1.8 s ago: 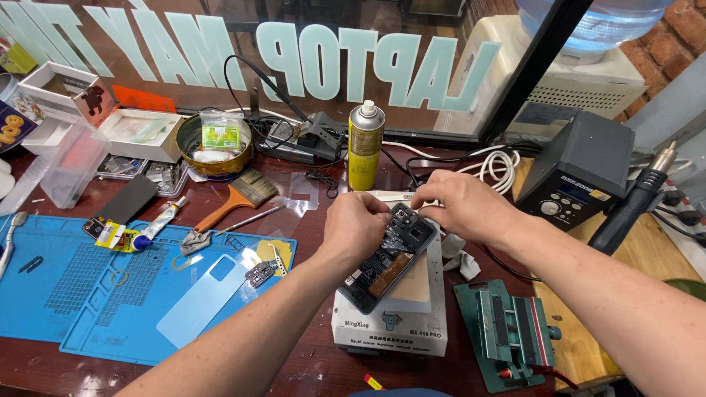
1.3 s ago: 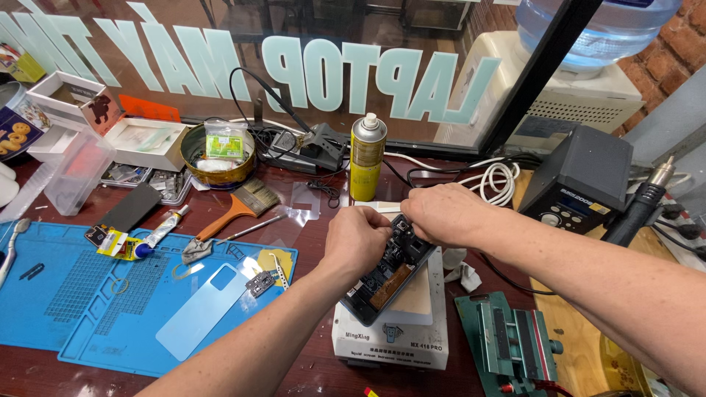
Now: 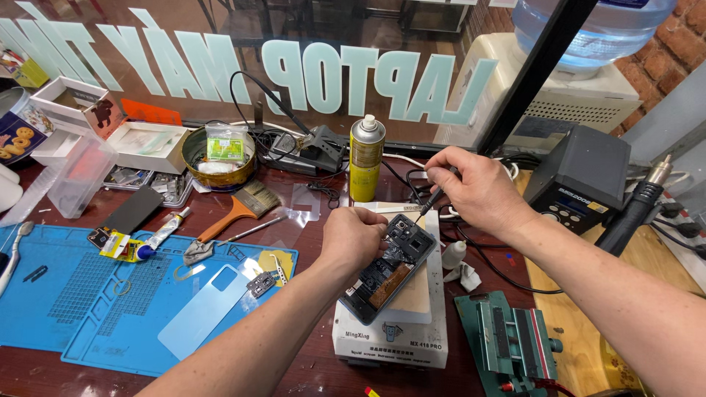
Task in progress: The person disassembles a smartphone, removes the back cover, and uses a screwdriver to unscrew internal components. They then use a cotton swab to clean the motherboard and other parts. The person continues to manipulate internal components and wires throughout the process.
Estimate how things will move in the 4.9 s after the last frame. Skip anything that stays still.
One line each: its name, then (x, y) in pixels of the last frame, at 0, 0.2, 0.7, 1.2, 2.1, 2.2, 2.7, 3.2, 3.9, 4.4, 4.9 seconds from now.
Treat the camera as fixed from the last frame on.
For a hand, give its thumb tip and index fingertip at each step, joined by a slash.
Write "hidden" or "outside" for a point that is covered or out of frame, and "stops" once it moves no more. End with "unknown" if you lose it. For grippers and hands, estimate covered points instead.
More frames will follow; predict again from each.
precision screwdriver: (434, 197) (433, 199) (431, 199) (423, 204) hidden hidden hidden hidden (364, 210) (225, 231) (211, 285)
left hand: (385, 227)/(387, 228) (384, 231)/(390, 230) (384, 228)/(387, 220) (390, 230)/(391, 221) (383, 231)/(385, 220) (381, 233)/(384, 222) (380, 234)/(385, 225) (381, 234)/(384, 223) (358, 216)/(361, 206) (232, 251)/(233, 244) (173, 273)/(173, 276)
right hand: (432, 172)/(430, 173) (431, 173)/(430, 174) (428, 174)/(428, 172) (425, 199)/(409, 186) (416, 219)/(399, 202) (414, 225)/(398, 204) (417, 226)/(389, 210) (419, 227)/(389, 207) (363, 223)/(343, 192) (232, 241)/(237, 229) (216, 257)/(222, 262)

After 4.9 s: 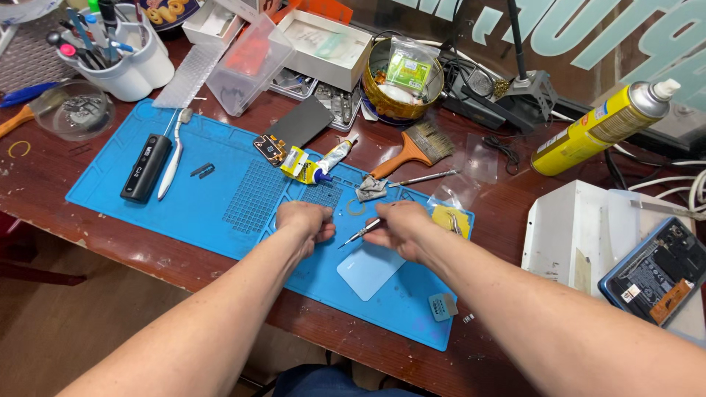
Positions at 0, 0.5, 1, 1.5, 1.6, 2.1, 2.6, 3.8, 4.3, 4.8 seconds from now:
black smartphone body: (655, 276) (655, 276) (655, 276) (660, 293) (663, 289) (678, 293) (648, 285) (683, 280) (638, 282) (636, 288)
blue phone midframe: (655, 272) (655, 272) (655, 272) (662, 289) (665, 286) (678, 291) (648, 283) (686, 276) (640, 278) (637, 285)
precision screwdriver: (363, 232) (344, 230) (356, 233) (370, 237) stops
left hand: (329, 210)/(327, 213) (313, 213)/(315, 209) (379, 206)/(383, 202) (649, 296)/(612, 245) (684, 317)/(635, 247) (701, 338)/(622, 265) (588, 264)/(564, 231) (695, 344)/(692, 262) (654, 265)/(598, 253) (628, 263)/(623, 271)
right hand: (378, 205)/(379, 210) (359, 212)/(370, 210) (464, 203)/(456, 195) (705, 263)/(698, 229) (693, 255)/(681, 217) (689, 264)/(663, 229) (677, 251)/(635, 223) (705, 264)/(683, 256) (696, 259)/(685, 254) (688, 265)/(678, 265)

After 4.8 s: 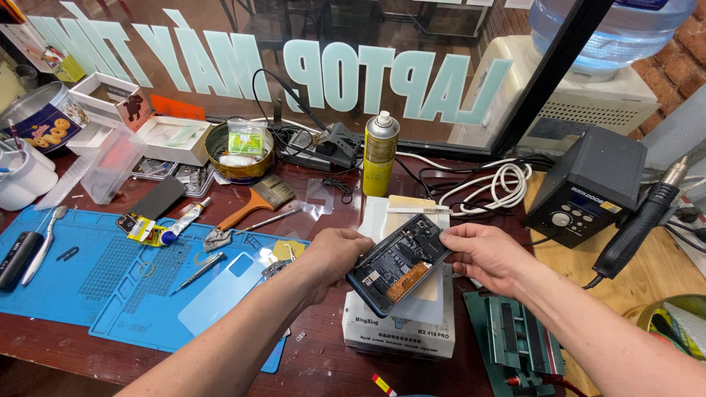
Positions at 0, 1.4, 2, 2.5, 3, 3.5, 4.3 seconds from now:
black smartphone body: (399, 264) (403, 234) (411, 227) (422, 201) (423, 204) (422, 198) (431, 200)
blue phone midframe: (402, 261) (418, 228) (427, 224) (439, 212) (441, 216) (437, 212) (449, 220)
left hand: (369, 243)/(375, 252) (419, 212)/(427, 208) (428, 228)/(410, 197) (435, 236)/(405, 184) (441, 237)/(408, 190) (423, 236)/(392, 177) (416, 245)/(406, 181)
right hand: (444, 236)/(442, 238) (437, 169)/(426, 166) (441, 171)/(428, 154) (465, 165)/(450, 150) (464, 167)/(452, 156) (460, 168)/(457, 168) (460, 184)/(428, 156)

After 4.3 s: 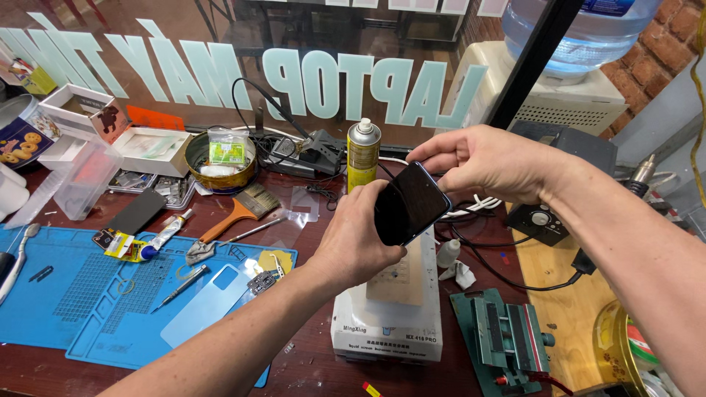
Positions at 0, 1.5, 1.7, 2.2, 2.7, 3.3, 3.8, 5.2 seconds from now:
black smartphone body: (410, 205) (398, 202) (395, 220) (396, 222) (337, 220) (139, 234) (155, 216) (304, 213)
blue phone midframe: (428, 224) (414, 218) (416, 222) (424, 225) (402, 192) (283, 261) (280, 282) (240, 308)
left hand: (399, 249)/(387, 186) (403, 242)/(383, 180) (413, 237)/(404, 202) (401, 213)/(413, 207) (324, 195)/(356, 204) (137, 227)/(146, 220) (148, 201)/(168, 206) (295, 189)/(310, 196)
right hand: (439, 188)/(408, 161) (442, 146)/(410, 137) (421, 162)/(401, 145) (433, 143)/(406, 163) (434, 113)/(400, 146) (266, 216)/(296, 233) (262, 227)/(291, 222) (346, 175)/(334, 181)

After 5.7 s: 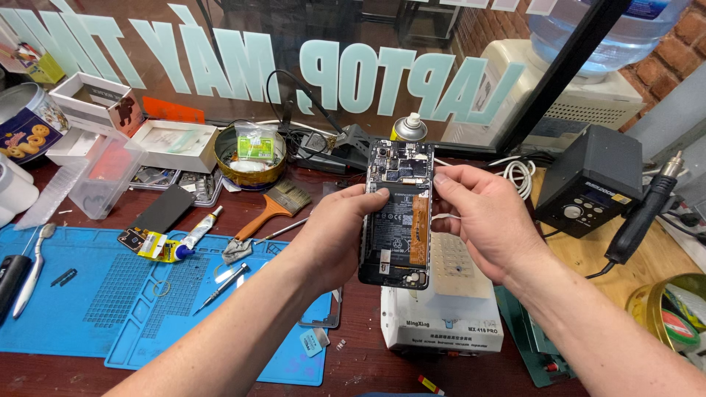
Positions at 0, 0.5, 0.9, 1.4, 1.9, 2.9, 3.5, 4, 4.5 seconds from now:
black smartphone body: (397, 214) (402, 198) (405, 201) (410, 210) (411, 216) (408, 223) (366, 224) (381, 227) (386, 223)
left hand: (384, 192)/(403, 191) (384, 186)/(405, 175) (394, 194)/(412, 185) (395, 201)/(414, 192) (401, 205)/(418, 196) (401, 215)/(416, 209) (363, 190)/(373, 199) (382, 199)/(389, 201) (392, 203)/(397, 202)
right hand: (439, 176)/(423, 179) (432, 180)/(427, 161) (432, 179)/(436, 137) (436, 185)/(433, 136) (432, 191)/(422, 145) (426, 206)/(408, 146) (473, 213)/(469, 199) (452, 220)/(449, 213) (453, 223)/(453, 217)

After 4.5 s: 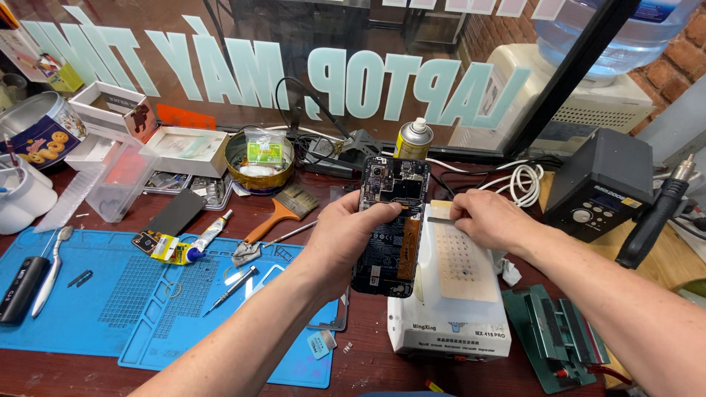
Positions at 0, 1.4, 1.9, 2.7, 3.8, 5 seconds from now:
black smartphone body: (389, 226) (404, 191) (367, 215) (418, 199) (359, 164) (359, 198)
crumpled white wipe: (510, 272) (510, 272) (510, 272) (516, 140) hidden (368, 179)
left hand: (395, 206)/(400, 205) (406, 201)/(410, 193) (367, 200)/(374, 195) (418, 210)/(427, 202) (359, 177)/(367, 168) (365, 207)/(371, 199)
right hand: (457, 225)/(457, 219) (441, 182)/(444, 159) (521, 229)/(520, 228) (526, 142)/(520, 132) (421, 119)/(419, 113) (364, 170)/(361, 170)

